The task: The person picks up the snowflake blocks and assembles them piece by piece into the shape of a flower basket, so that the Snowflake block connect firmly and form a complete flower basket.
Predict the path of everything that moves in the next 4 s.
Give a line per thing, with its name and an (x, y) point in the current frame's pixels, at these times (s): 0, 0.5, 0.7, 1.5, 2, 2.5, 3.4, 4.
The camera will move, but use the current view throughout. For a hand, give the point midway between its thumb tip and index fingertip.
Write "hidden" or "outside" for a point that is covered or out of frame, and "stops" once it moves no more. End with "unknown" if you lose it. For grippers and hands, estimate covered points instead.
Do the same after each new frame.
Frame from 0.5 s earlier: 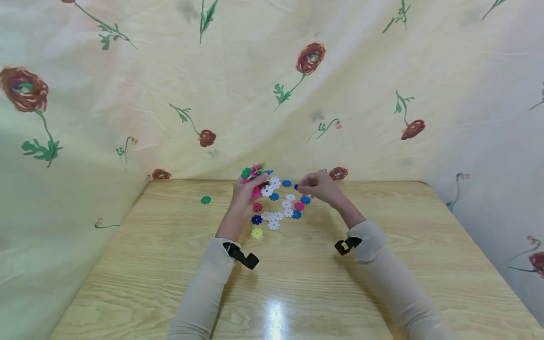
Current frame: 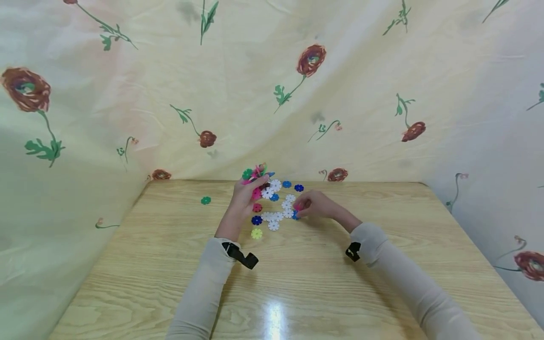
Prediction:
white snowflake block: (287, 213) (287, 214) (286, 214) (286, 205) (287, 174) (285, 172) (280, 180) (283, 178)
right hand: (303, 212) (298, 215) (298, 215) (299, 207) (295, 170) (293, 168) (289, 176) (292, 175)

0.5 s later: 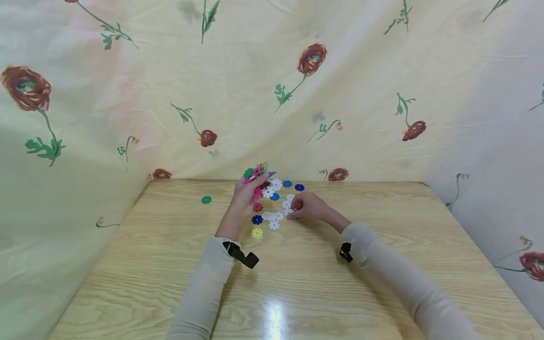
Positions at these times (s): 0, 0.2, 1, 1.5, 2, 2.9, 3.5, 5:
white snowflake block: (287, 213) (287, 213) (287, 204) (287, 174) (286, 171) (281, 179) (284, 177) (277, 186)
right hand: (299, 214) (299, 215) (299, 206) (296, 169) (294, 167) (289, 175) (292, 174) (305, 212)

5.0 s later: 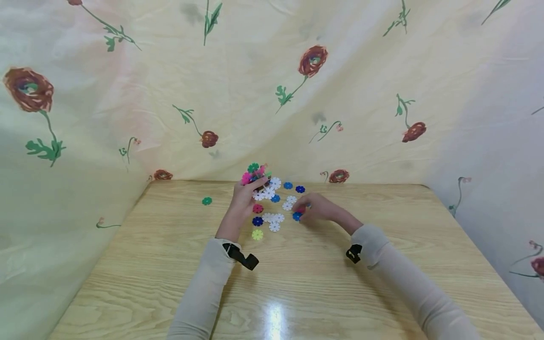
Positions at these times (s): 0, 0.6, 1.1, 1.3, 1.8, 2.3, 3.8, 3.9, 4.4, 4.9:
white snowflake block: (275, 183) (275, 185) (280, 193) (280, 195) (280, 197) (279, 195) hidden hidden hidden hidden
blue snowflake block: (297, 216) (299, 218) (297, 216) (293, 208) (286, 182) (282, 181) (280, 181) stops
left hand: (274, 176) (275, 177) (280, 180) (281, 183) (282, 184) (280, 181) (279, 175) stops
right hand: (305, 216) (303, 220) (303, 216) (300, 204) (295, 178) (291, 177) (290, 176) (288, 177) (298, 182) (313, 200)

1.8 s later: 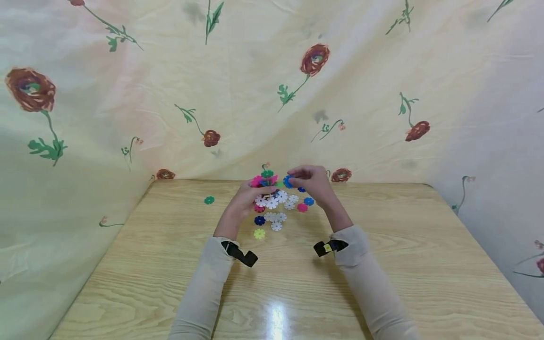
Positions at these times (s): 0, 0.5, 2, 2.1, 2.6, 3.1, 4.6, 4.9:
multicolored snowflake block basket assembly: (269, 188) (268, 186) (268, 180) (267, 180) (263, 178) (265, 179) stops
left hand: (284, 184) (282, 181) (281, 174) (279, 174) (275, 174) (277, 176) stops
right hand: (297, 177) (293, 176) (292, 176) (290, 176) (300, 182) (315, 199) stops

